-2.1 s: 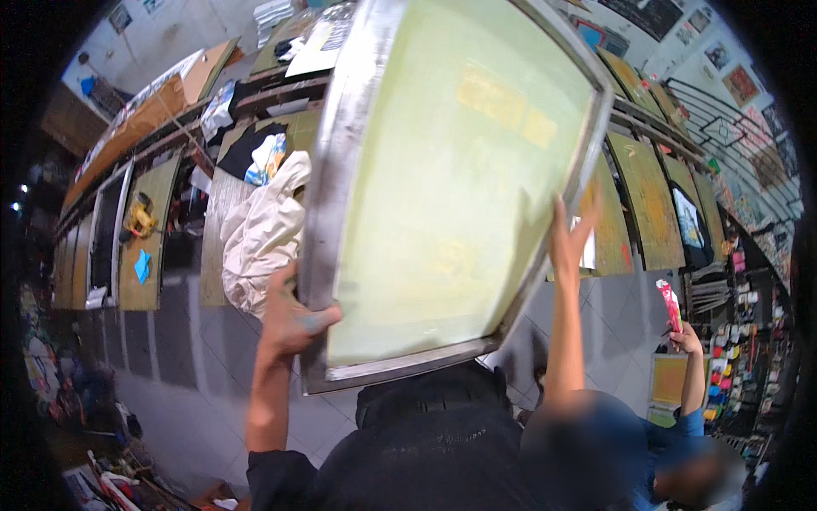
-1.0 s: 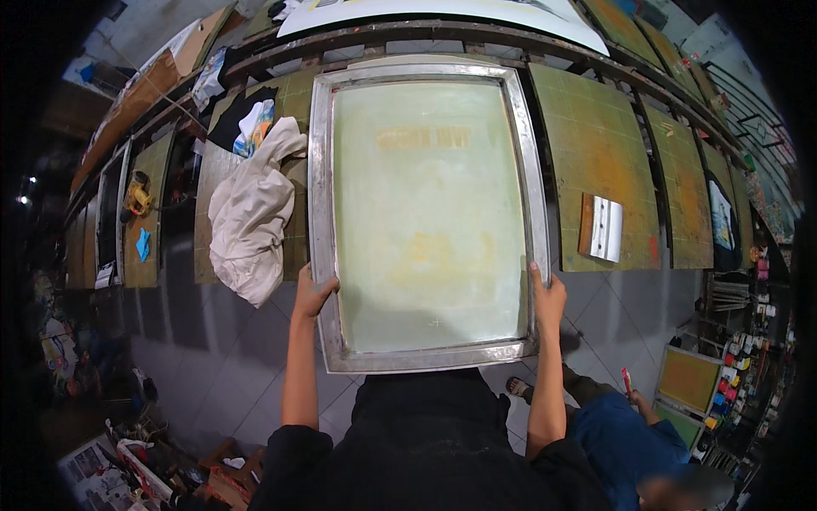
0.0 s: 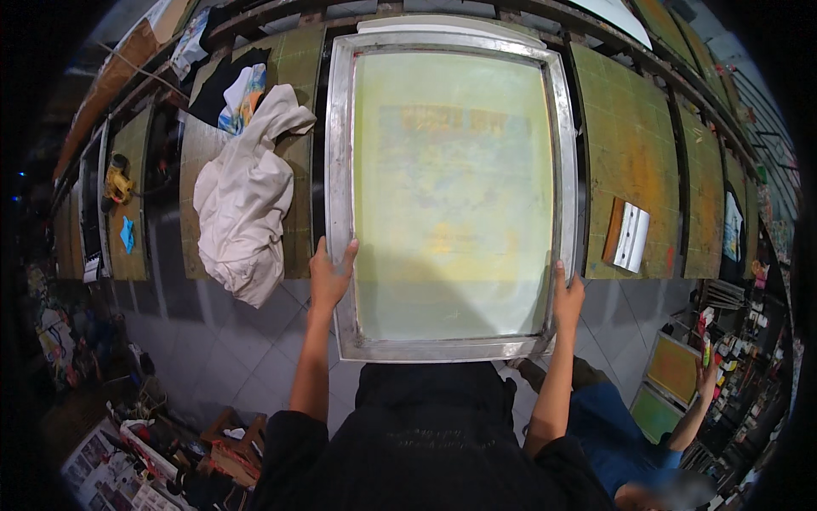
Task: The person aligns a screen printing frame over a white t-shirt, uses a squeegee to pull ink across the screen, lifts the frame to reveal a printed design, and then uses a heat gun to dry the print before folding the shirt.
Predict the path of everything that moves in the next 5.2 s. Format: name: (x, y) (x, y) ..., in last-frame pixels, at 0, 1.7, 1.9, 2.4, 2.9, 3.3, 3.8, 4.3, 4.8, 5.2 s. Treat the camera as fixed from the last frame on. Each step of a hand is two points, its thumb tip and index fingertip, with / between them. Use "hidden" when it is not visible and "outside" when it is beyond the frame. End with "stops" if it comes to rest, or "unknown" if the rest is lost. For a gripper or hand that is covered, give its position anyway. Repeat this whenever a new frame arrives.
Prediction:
metal screen printing frame with pale green mesh: (453, 189) (464, 162) (460, 146) (450, 143) (450, 147) (450, 142) (451, 146) (447, 150) (447, 131) (447, 130)
left hand: (358, 242)/(328, 237) (353, 202)/(325, 198) (355, 189)/(327, 187) (348, 192)/(323, 191) (346, 195)/(320, 193) (343, 188)/(314, 188) (349, 189)/(318, 186) (346, 186)/(316, 185) (341, 166)/(309, 167) (342, 167)/(313, 168)
right hand: (558, 264)/(564, 269) (559, 235)/(568, 250) (565, 215)/(574, 234) (556, 214)/(565, 232) (558, 220)/(570, 238) (552, 217)/(563, 233) (558, 216)/(564, 231) (556, 208)/(561, 219) (550, 192)/(561, 205) (548, 192)/(563, 206)

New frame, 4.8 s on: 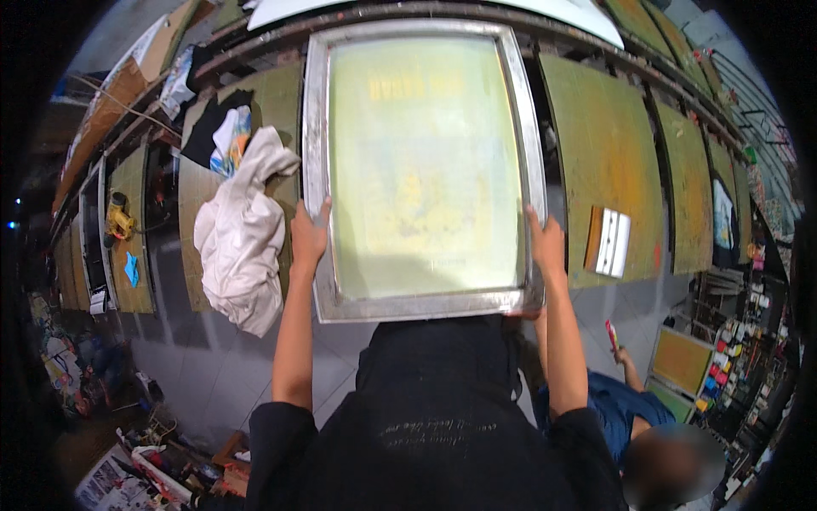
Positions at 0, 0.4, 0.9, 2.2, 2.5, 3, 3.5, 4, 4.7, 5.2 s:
squeegee with silver handle and orange blade: (608, 241) (608, 241) (608, 241) (608, 241) (602, 247) (602, 243) (606, 240) (607, 240) (621, 193) (454, 128)
left hand: (328, 200)/(299, 202) (329, 201)/(303, 202) (377, 237)/(352, 196) (408, 213)/(392, 168) (326, 245)/(294, 224) (320, 248)/(295, 223) (326, 246)/(297, 223) (329, 247)/(301, 223) (335, 254)/(301, 226) (347, 255)/(310, 224)
right hand: (527, 208)/(541, 218) (526, 208)/(543, 219) (504, 221)/(533, 190) (550, 197)/(572, 173) (608, 238)/(628, 242) (602, 237)/(618, 241) (606, 235)/(623, 234) (606, 232)/(626, 230) (615, 186)/(628, 175) (457, 126)/(475, 100)

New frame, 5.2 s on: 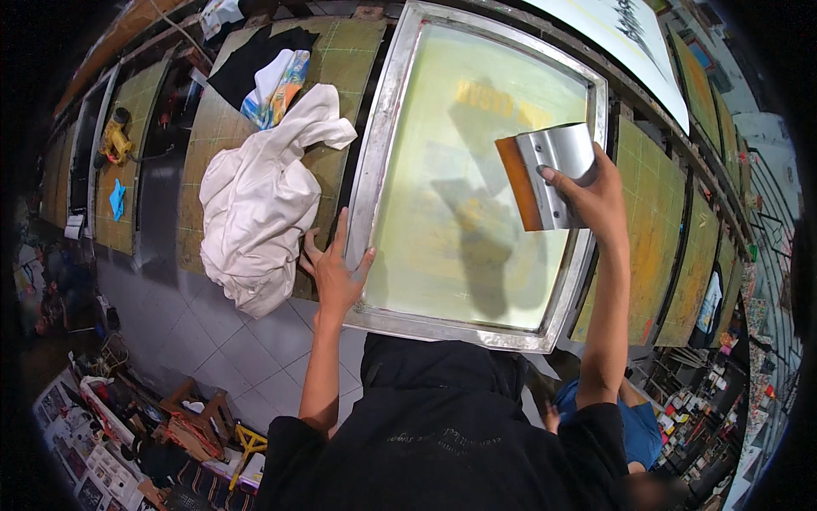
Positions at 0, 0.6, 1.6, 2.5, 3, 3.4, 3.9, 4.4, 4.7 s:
squeegee with silver handle and orange blade: (546, 178) (474, 141) (452, 131) (454, 133) (451, 264) (434, 282) (435, 282) (458, 141) (448, 134)
right hand: (546, 173)/(567, 150) (484, 151)/(505, 118) (478, 145)/(472, 120) (484, 147)/(480, 121) (472, 274)/(473, 251) (455, 289)/(446, 267) (454, 286)/(446, 264) (487, 147)/(481, 127) (484, 135)/(472, 117)

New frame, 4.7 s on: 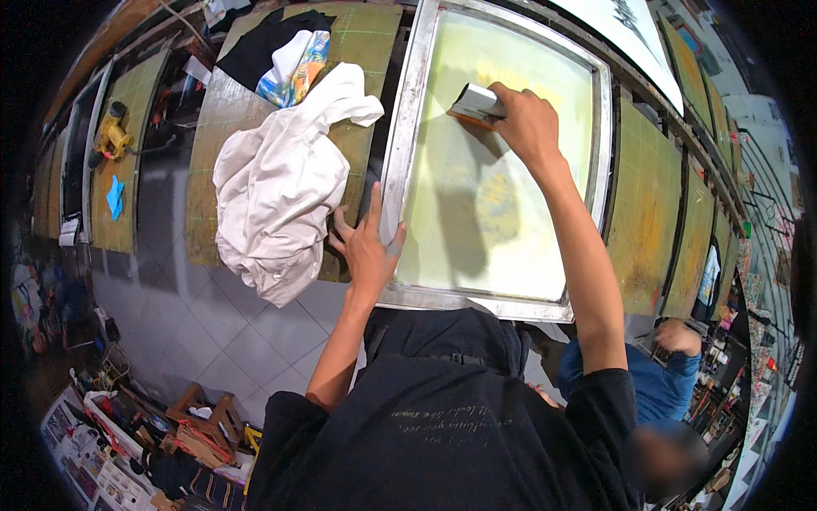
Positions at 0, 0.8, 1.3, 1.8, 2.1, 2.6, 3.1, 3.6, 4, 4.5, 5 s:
squeegee with silver handle and orange blade: (481, 110) (473, 157) (463, 232) (463, 264) (463, 259) (507, 224) (548, 140) (548, 144) (547, 141) (542, 152) (537, 198)
left hand: (402, 228)/(377, 184) (402, 224)/(376, 181) (396, 215)/(373, 181) (394, 217)/(372, 181) (454, 271)/(474, 226) (492, 230)/(503, 208) (538, 145)/(542, 130) (541, 151)/(545, 138) (537, 147)/(541, 135) (531, 157)/(536, 144) (525, 203)/(531, 189)
right hand: (505, 114)/(494, 97) (495, 163)/(483, 145) (481, 240)/(470, 226) (477, 267)/(466, 257) (477, 266)/(469, 245) (525, 237)/(523, 216) (564, 159)/(561, 139) (564, 162)/(561, 145) (563, 160)/(559, 140) (558, 171)/(553, 150) (554, 216)/(548, 194)

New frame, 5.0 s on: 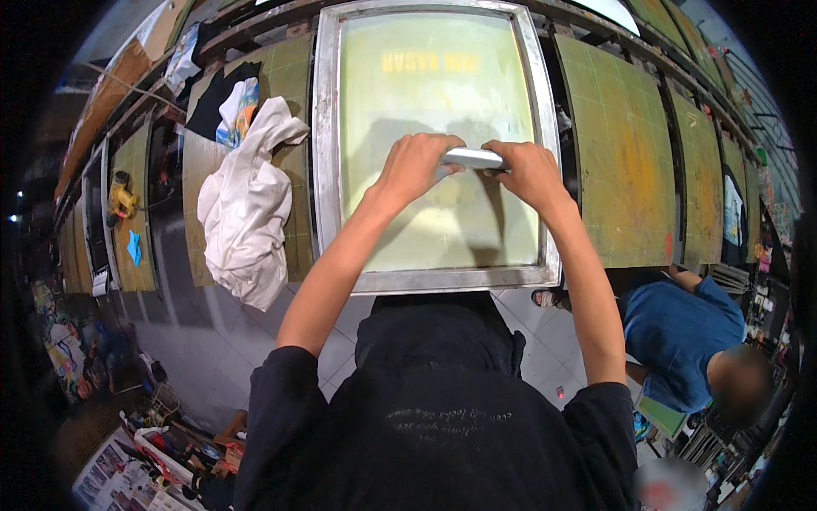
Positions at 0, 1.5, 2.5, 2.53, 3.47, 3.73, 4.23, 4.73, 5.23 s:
squeegee with silver handle and orange blade: (472, 158) (503, 103) (509, 241) (508, 242) (500, 100) (501, 126) (505, 222) (502, 259) (557, 193)
left hand: (458, 167)/(461, 151) (486, 115)/(488, 100) (493, 252)/(493, 230) (493, 252)/(492, 230) (482, 111)/(485, 99) (482, 135)/(486, 121) (487, 227)/(488, 211) (485, 261)/(486, 244) (399, 215)/(375, 188)
right hand: (500, 173)/(486, 152) (522, 121)/(512, 103) (528, 250)/(517, 231) (528, 250)/(516, 231) (518, 118)/(507, 98) (519, 140)/(508, 121) (517, 220)/(507, 204) (518, 250)/(507, 237) (562, 214)/(570, 196)

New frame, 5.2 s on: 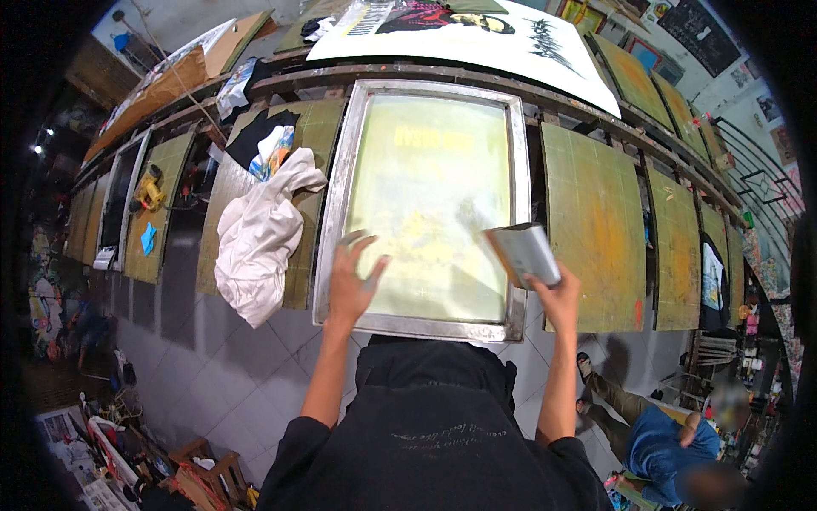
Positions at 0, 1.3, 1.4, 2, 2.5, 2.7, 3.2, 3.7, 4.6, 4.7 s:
squeegee with silver handle and orange blade: (522, 255) (589, 278) stops
left hand: (386, 263)/(371, 238) (329, 262)/(310, 257) (332, 264)/(314, 256) (342, 268)/(324, 258) (339, 264)/(319, 256) (337, 265)/(317, 256) (336, 264)/(316, 255) (336, 264)/(319, 256) (332, 263)/(324, 255) (330, 264)/(320, 256)
right hand: (528, 277)/(537, 262) (515, 285)/(537, 266) (506, 281)/(532, 268) (510, 280)/(529, 287) (508, 278)/(526, 286) (507, 277)/(525, 286) (506, 278)/(526, 283) (507, 277)/(526, 285) (506, 278)/(528, 275) (508, 277)/(528, 272)

